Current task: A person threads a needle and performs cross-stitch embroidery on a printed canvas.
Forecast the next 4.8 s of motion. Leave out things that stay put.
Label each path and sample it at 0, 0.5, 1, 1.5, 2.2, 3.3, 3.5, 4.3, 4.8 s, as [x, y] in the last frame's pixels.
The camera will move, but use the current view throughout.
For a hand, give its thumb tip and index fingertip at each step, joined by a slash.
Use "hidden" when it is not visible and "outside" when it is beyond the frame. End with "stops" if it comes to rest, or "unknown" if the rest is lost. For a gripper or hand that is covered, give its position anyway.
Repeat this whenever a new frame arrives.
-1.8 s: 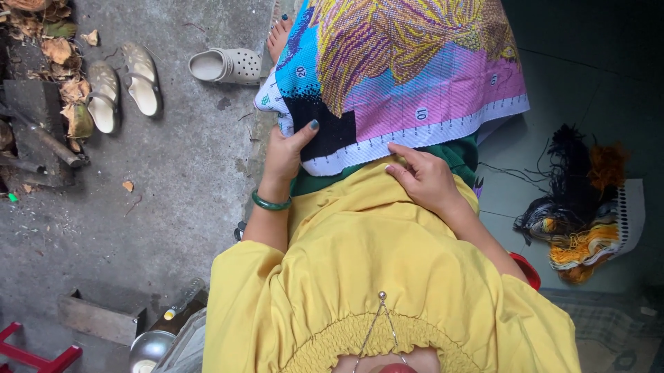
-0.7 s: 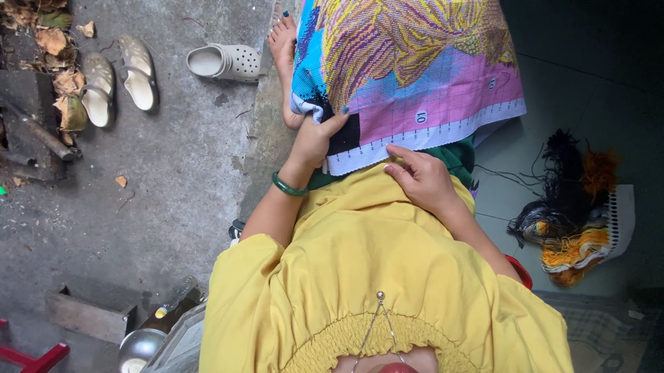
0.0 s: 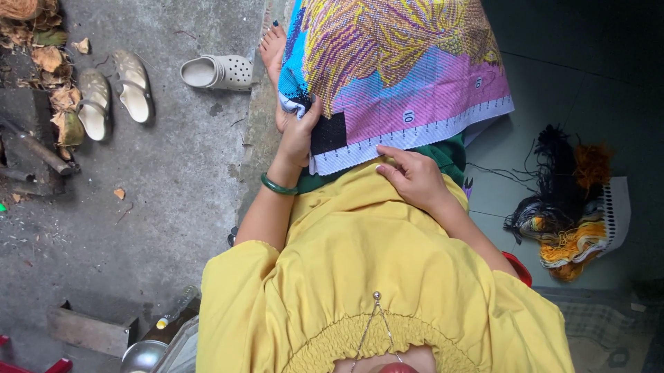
printed cross-stitch canvas: [392, 70] [392, 70] [393, 70] [393, 71] [392, 71] [389, 68] [389, 68] [384, 72] [380, 49]
left hand: [332, 90]/[313, 75] [324, 90]/[308, 74] [317, 93]/[269, 61] [316, 97]/[262, 74] [316, 96]/[261, 73] [312, 93]/[262, 79] [317, 93]/[264, 82] [358, 138]/[347, 108] [396, 127]/[391, 117]
right hand: [382, 168]/[378, 148] [382, 168]/[378, 148] [381, 169]/[380, 148] [381, 169]/[379, 147] [381, 169]/[379, 148] [381, 167]/[378, 147] [381, 167]/[377, 147] [418, 141]/[417, 144] [473, 137]/[478, 129]

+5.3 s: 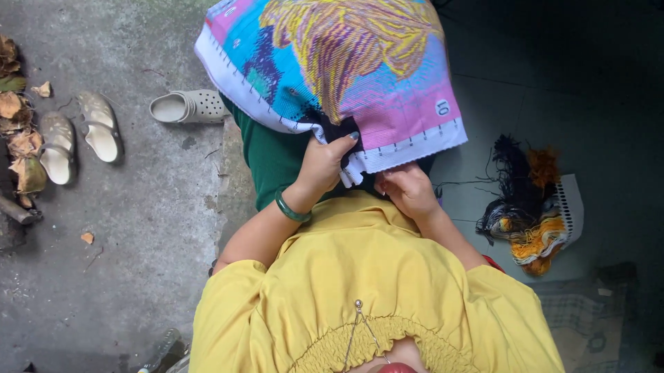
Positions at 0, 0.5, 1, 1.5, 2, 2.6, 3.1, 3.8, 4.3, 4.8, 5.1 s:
printed cross-stitch canvas: [337, 73] [403, 88] [458, 96] [459, 98] [461, 99] [486, 100] [440, 101] [423, 95] [426, 91] [437, 94] [436, 94]
left hand: [363, 135]/[357, 121] [392, 127]/[395, 119] [435, 122]/[438, 111] [414, 125]/[425, 98] [416, 124]/[424, 99] [429, 132]/[425, 133] [340, 117]/[332, 111] [284, 111]/[282, 111] [405, 163]/[417, 132] [403, 177]/[429, 155] [401, 179]/[427, 155]
right hand: [385, 175]/[384, 162] [416, 188]/[414, 200] [475, 212]/[491, 189] [548, 198]/[556, 184] outside [441, 260]/[435, 229] [460, 160]/[502, 138] [436, 169]/[463, 148] [444, 168]/[473, 157] [457, 173]/[462, 162] [459, 173]/[462, 162]

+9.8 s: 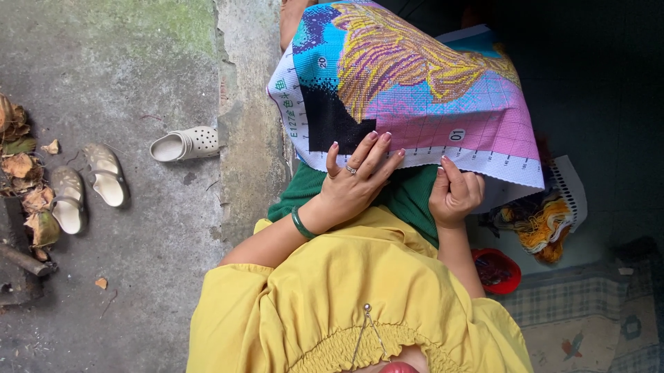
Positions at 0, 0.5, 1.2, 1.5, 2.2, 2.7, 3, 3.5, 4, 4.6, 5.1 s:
printed cross-stitch canvas: [400, 94] [400, 97] [396, 94] [397, 94] [401, 96] [404, 97] [406, 98] [403, 93] [410, 95] [412, 96] [422, 95]
left hand: [388, 175]/[406, 155] [387, 178]/[405, 158] [383, 177]/[401, 158] [384, 177]/[402, 157] [384, 179]/[402, 158] [383, 177]/[403, 157] [386, 180]/[402, 161] [294, 112]/[295, 102] [355, 120]/[337, 91] [342, 126]/[338, 117] [401, 144]/[395, 131]
right hand: [442, 168]/[443, 158] [441, 169]/[442, 159] [437, 166]/[436, 157] [438, 166]/[438, 157] [438, 166]/[438, 157] [439, 165]/[439, 156] [440, 165]/[440, 157] [439, 166]/[438, 158] [444, 170]/[444, 161] [414, 190]/[416, 180] [381, 198]/[383, 191]

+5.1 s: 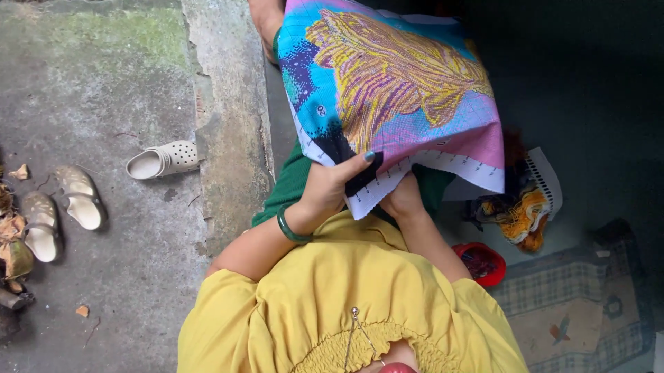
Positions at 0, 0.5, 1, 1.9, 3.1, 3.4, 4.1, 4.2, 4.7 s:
printed cross-stitch canvas: [390, 102] [394, 118] [390, 119] [386, 118] [378, 119] stops
needle with black thread: hidden hidden hidden [411, 221] [361, 167] stops
left hand: [374, 151]/[367, 138] [372, 170]/[374, 153] [372, 165]/[363, 143] [360, 152]/[352, 137] [352, 150]/[345, 138] stops
right hand: [362, 204]/[363, 197] [383, 203]/[382, 193] [372, 206]/[370, 192] [414, 223]/[408, 220] [377, 167]/[369, 166] [379, 168]/[368, 167] [374, 165]/[368, 166] stops

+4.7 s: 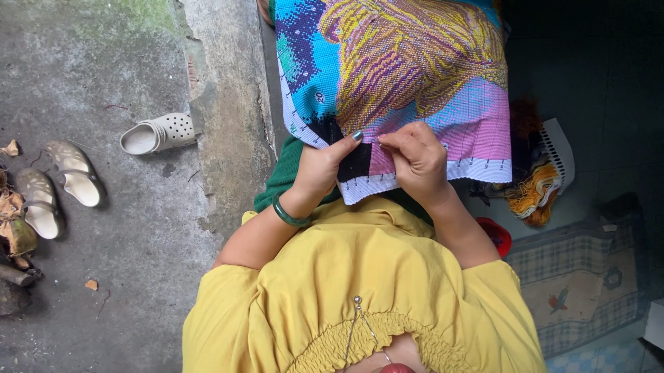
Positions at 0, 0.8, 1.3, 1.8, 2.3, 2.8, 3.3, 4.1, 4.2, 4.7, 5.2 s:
left hand: [362, 122]/[357, 111] [361, 125]/[352, 108] [362, 126]/[351, 105] [365, 126]/[352, 105] [364, 125]/[352, 106] [359, 129]/[349, 111] [367, 136]/[356, 112] stops

